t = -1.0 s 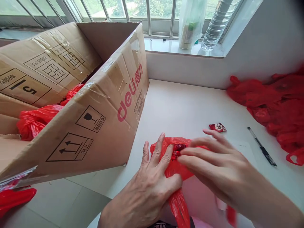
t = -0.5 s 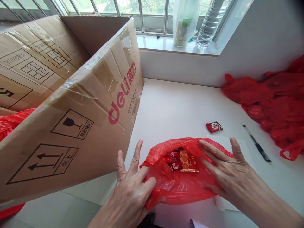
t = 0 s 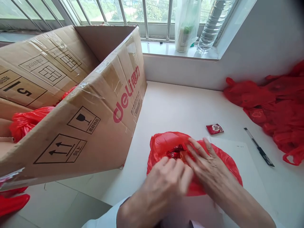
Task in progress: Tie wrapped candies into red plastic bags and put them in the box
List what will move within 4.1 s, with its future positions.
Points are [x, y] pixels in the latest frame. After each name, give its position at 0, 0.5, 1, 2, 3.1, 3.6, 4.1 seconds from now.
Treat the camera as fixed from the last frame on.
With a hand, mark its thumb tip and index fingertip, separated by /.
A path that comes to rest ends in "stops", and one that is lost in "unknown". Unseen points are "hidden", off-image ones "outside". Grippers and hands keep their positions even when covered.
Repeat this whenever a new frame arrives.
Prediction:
red plastic bag of candies: [185, 160] [180, 163] [177, 161] [178, 162] [179, 169] [194, 165] [181, 173]
left hand: [176, 174]/[180, 177] [156, 169]/[160, 153] [153, 158]/[160, 155] [150, 169]/[153, 160] [112, 155]/[122, 183] [203, 185]/[183, 122] unknown
right hand: [191, 170]/[182, 156] [187, 160]/[178, 154] [191, 164]/[185, 165] [219, 144]/[207, 141] [258, 177]/[239, 163] [211, 153]/[214, 151] [192, 146]/[186, 150]

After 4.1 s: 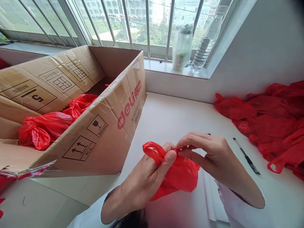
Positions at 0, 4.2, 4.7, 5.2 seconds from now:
red plastic bag of candies: hidden outside outside [205, 154]
right hand: [185, 149]/[180, 152] [175, 80]/[177, 81] outside [197, 150]/[196, 152]

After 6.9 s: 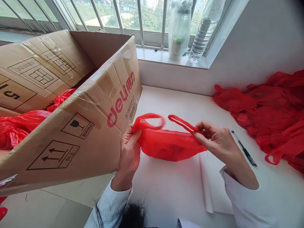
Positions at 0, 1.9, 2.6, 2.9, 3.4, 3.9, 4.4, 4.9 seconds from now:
red plastic bag of candies: [170, 143] [169, 147] [169, 148] [169, 154] [171, 152] [171, 147] stops
left hand: [140, 128]/[144, 128] [191, 181]/[192, 187] [161, 155]/[170, 150] [157, 148]/[159, 148] [150, 156]/[163, 151] [171, 147]/[180, 142] [175, 145]/[178, 137] [167, 155]/[179, 156]
right hand: [196, 135]/[197, 138] [194, 156]/[184, 138] [192, 142]/[183, 140] [189, 150]/[182, 144] [197, 152]/[185, 140] [201, 146]/[188, 137] [198, 141]/[186, 128] [218, 126]/[210, 124]

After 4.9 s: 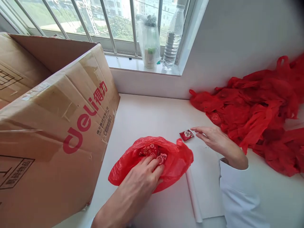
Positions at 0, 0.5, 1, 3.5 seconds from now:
red plastic bag of candies: [154, 162] [159, 167] [153, 169] [125, 192]
left hand: [148, 176]/[162, 174] [128, 177]/[138, 171] [131, 179]/[132, 175] [111, 208]/[121, 178]
right hand: [196, 132]/[190, 130] [182, 188]/[167, 157] [189, 163]/[181, 163] [145, 171]/[132, 173]

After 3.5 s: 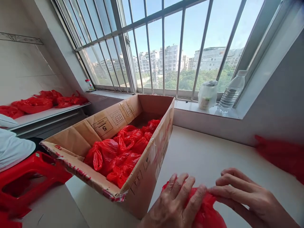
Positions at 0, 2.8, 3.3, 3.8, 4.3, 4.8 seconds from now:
red plastic bag of candies: [197, 209] hidden hidden [154, 119] stops
red plastic bag of candies: hidden hidden hidden [200, 177] [207, 191] [208, 197]

